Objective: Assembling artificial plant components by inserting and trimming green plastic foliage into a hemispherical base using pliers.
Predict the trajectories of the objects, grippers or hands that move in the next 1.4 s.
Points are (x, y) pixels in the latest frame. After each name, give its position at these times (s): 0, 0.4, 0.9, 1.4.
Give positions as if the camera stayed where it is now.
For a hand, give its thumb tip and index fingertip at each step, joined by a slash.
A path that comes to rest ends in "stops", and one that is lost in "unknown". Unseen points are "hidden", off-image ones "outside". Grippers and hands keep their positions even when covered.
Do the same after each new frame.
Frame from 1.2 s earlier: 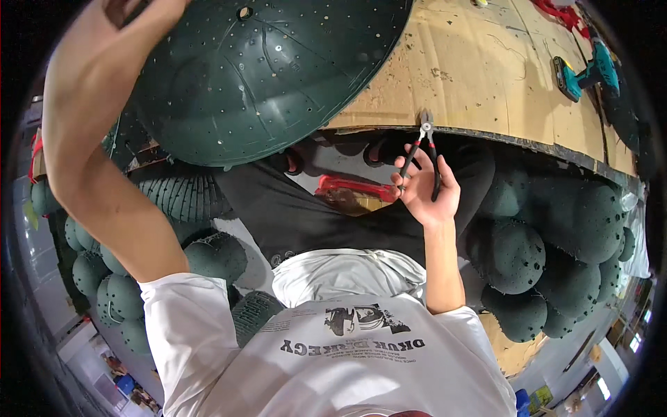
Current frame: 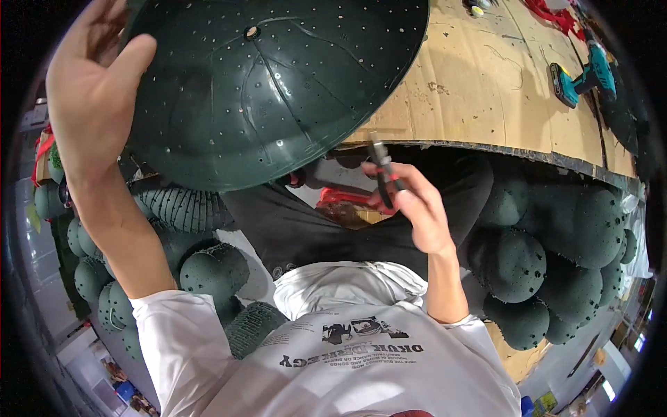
dark green perforated plastic dome: (273, 75) (277, 68) (280, 60) (278, 53)
red and black cutting pliers: (386, 172) (336, 137) (348, 130) hidden
right hand: (397, 192)/(379, 168) (344, 162)/(347, 136) (354, 154)/(363, 134) (320, 344)/(321, 324)

